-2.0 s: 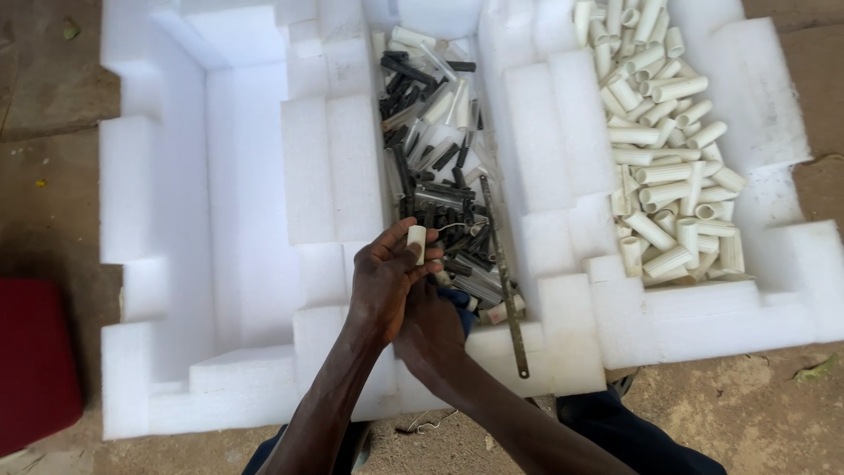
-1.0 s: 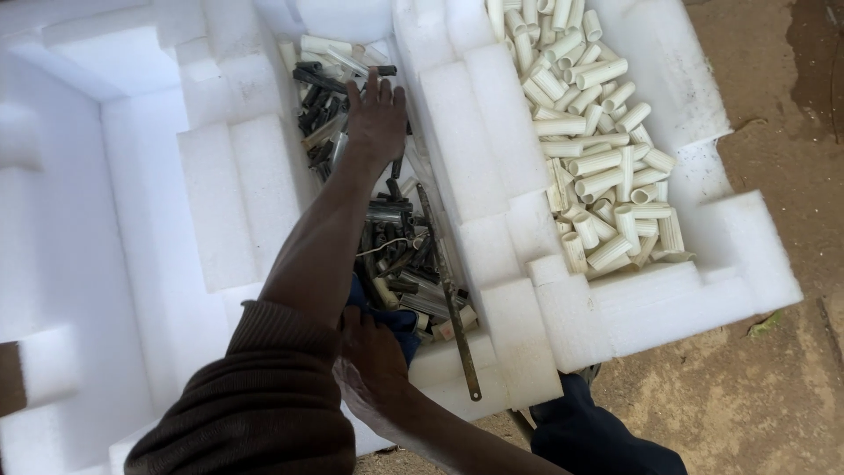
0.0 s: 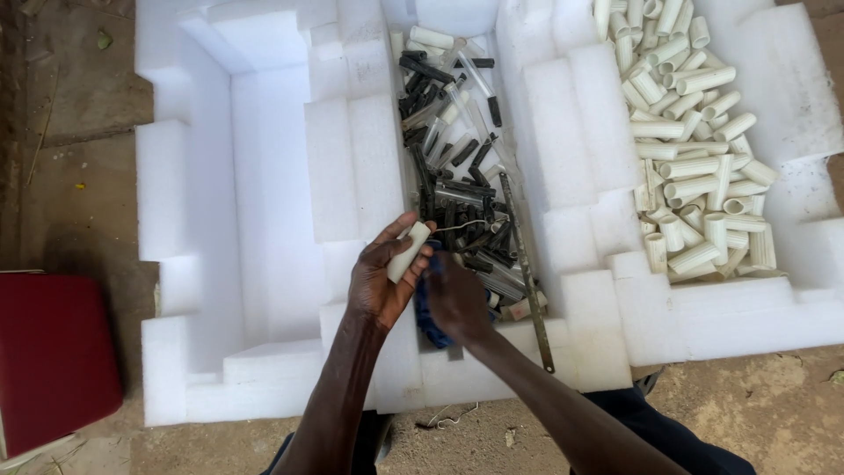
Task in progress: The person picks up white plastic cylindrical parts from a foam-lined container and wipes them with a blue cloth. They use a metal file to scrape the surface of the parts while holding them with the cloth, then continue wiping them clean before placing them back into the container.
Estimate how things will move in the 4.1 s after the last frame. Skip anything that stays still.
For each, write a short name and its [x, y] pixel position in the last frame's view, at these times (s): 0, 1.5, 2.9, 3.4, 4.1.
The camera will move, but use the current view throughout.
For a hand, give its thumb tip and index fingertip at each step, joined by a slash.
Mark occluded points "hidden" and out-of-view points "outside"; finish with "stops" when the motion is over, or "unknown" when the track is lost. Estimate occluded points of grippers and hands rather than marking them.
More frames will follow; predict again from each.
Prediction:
white plastic tube: [407, 252] [427, 271] [442, 260] [437, 266] [421, 267]
blue cloth: [431, 306] [435, 301] [445, 293] [438, 293] [418, 293]
left hand: [410, 242]/[416, 215] [396, 224]/[430, 216] [422, 218]/[457, 263] [428, 231]/[443, 226] [379, 219]/[437, 229]
right hand: [432, 270]/[430, 258] [440, 258]/[452, 249] [462, 231]/[456, 216] [442, 241]/[440, 222] [435, 252]/[423, 225]

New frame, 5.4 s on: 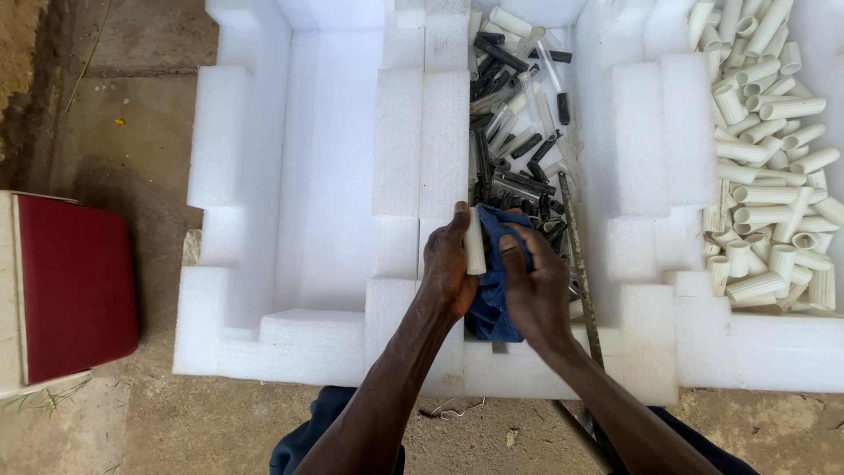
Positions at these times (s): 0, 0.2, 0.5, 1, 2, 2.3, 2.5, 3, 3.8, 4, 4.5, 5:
white plastic tube: [473, 243] [464, 227] [457, 221] [464, 221] [481, 226] [422, 200] [401, 200] [390, 195] [407, 201] [409, 201] [417, 210] [399, 214]
blue cloth: [497, 280] [502, 278] [490, 284] [490, 287] [503, 284] [477, 260] [470, 259] stops
flat metal file blade: [580, 273] [580, 273] [580, 273] [580, 273] [580, 273] [582, 278] [581, 276] [540, 322] [537, 315] [534, 314] [509, 358] [504, 346]
left hand: [463, 207]/[483, 225] [440, 194]/[460, 204] [430, 190]/[453, 196] [435, 190]/[463, 191] [516, 234]/[490, 207] [444, 194]/[427, 182] [431, 189]/[406, 178] [416, 186]/[381, 166] [398, 175]/[408, 177] [394, 171]/[409, 175] [402, 174]/[415, 186] [390, 184]/[395, 182]
right hand: [511, 242]/[498, 226] [536, 229]/[513, 244] [489, 267]/[499, 217] [492, 264]/[507, 255] [533, 225]/[535, 220] [553, 260]/[570, 224] [564, 246]/[573, 230] [535, 331]/[527, 323] [512, 288]/[498, 269] [507, 293]/[494, 275] [481, 303]/[459, 297] [469, 295]/[455, 277]

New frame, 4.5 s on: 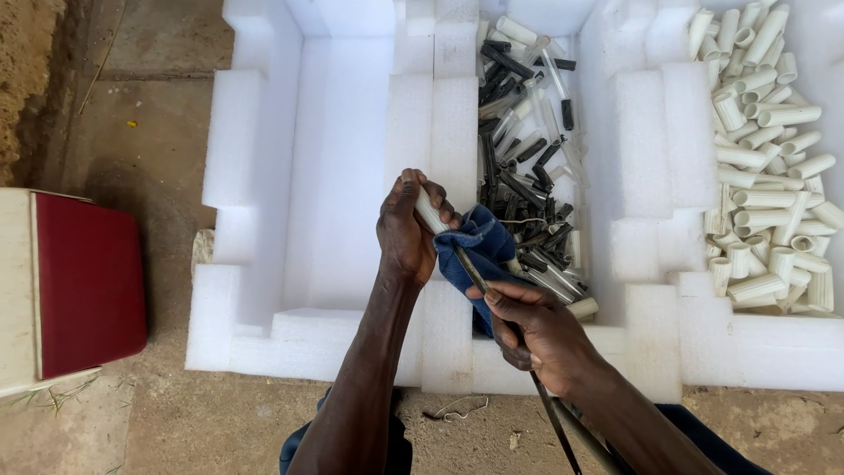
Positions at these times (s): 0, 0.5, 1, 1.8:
white plastic tube: [426, 208] [409, 213] [401, 212] [464, 231]
blue cloth: [477, 255] [478, 251] [468, 267] [493, 288]
flat metal file blade: [520, 348] [516, 337] [532, 295] [543, 280]
left hand: [412, 174]/[425, 185] [401, 184]/[404, 182] [375, 185]/[388, 189] [452, 186]/[456, 197]
right hand: [488, 300]/[466, 294] [476, 292]/[462, 275] [502, 289]/[498, 293] [517, 284]/[513, 286]

